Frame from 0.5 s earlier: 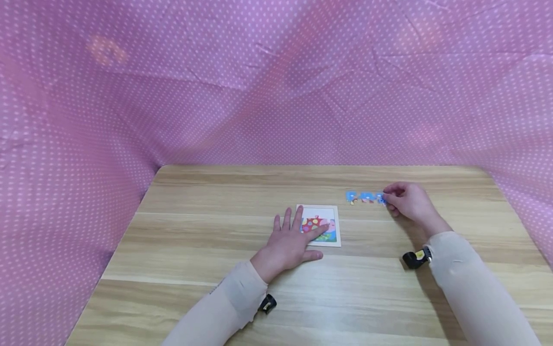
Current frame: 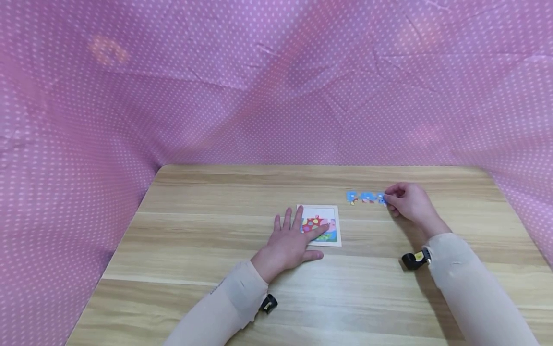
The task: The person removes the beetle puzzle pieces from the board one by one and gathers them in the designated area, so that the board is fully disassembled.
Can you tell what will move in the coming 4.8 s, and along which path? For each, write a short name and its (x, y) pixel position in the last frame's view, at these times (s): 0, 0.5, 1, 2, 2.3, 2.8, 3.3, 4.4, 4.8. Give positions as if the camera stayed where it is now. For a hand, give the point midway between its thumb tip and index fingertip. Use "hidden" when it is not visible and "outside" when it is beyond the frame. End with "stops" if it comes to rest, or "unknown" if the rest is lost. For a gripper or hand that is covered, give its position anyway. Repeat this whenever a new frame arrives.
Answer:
right hand: (380, 197) (380, 196) (380, 196) (359, 197) (344, 201) (325, 205) (311, 210) (306, 218) (305, 217)

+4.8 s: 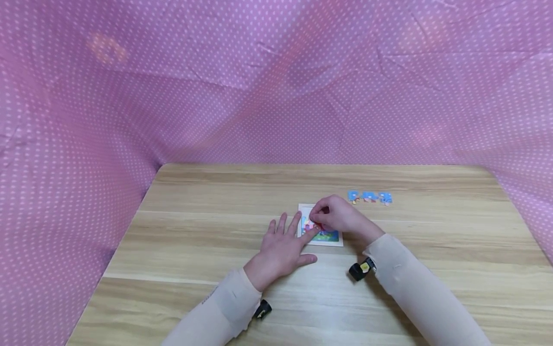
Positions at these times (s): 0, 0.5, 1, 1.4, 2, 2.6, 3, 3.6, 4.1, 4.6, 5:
blue and red edge puzzle piece: (308, 223) (308, 223) (308, 223) (308, 223) (308, 223) (308, 224) (308, 220) (320, 214) (337, 211) (347, 211) (352, 213)
right hand: (307, 218) (307, 218) (307, 218) (307, 218) (307, 217) (307, 217) (308, 214) (321, 210) (336, 208) (347, 207) (352, 209)

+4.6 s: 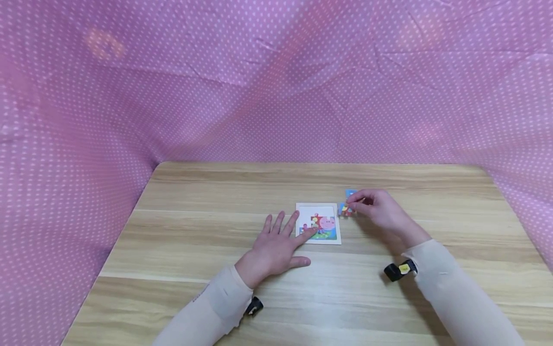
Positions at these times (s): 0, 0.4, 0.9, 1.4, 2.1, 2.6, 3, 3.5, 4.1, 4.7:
right hand: (345, 205) (349, 207) (351, 207) (350, 205) (351, 206) (351, 210) (344, 210) (333, 210) (320, 211) (314, 213)

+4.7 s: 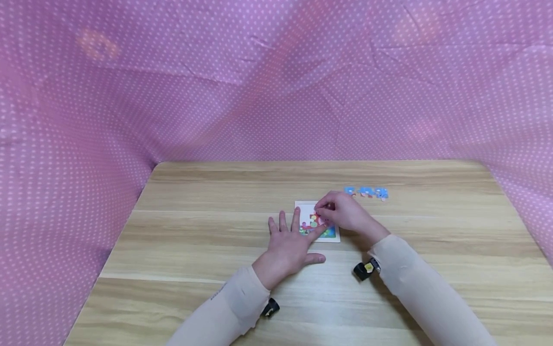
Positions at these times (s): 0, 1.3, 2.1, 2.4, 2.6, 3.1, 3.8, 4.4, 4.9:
red spotted center puzzle piece: (314, 218) (315, 218) (318, 216) (325, 214) (333, 213) (350, 212) (366, 211) (369, 209) (370, 208)
right hand: (313, 211) (310, 211) (314, 207) (321, 204) (328, 204) (344, 203) (360, 201) stops

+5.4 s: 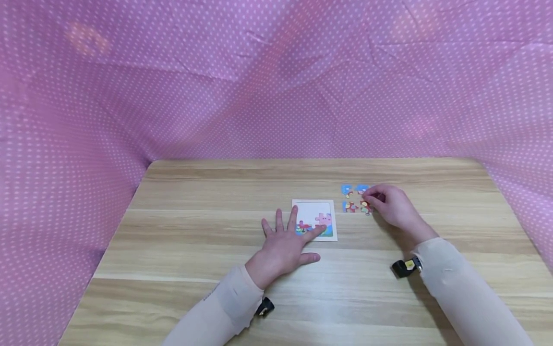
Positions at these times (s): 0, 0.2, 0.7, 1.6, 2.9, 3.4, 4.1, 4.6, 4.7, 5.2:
pink beetle face puzzle piece: (325, 219) (325, 219) (325, 219) (325, 219) (325, 219) (323, 220) (322, 219) (325, 217) (326, 217) (337, 213)
right hand: (360, 197) (358, 201) (358, 202) (330, 210) (318, 216) (319, 215) (320, 214) (323, 213) (324, 213) (334, 209)

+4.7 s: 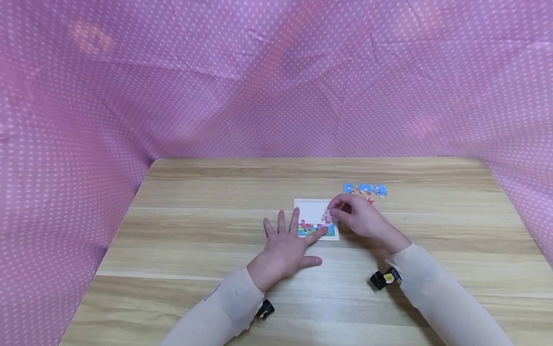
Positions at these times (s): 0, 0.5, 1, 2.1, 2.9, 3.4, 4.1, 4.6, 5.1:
pink beetle face puzzle piece: (327, 216) (338, 213) (351, 207) (378, 205) (384, 205) (381, 205) (381, 205) hidden hidden
right hand: (326, 212) (336, 208) (348, 203) (376, 202) (379, 201) (377, 201) (375, 203) (363, 202) (338, 208)

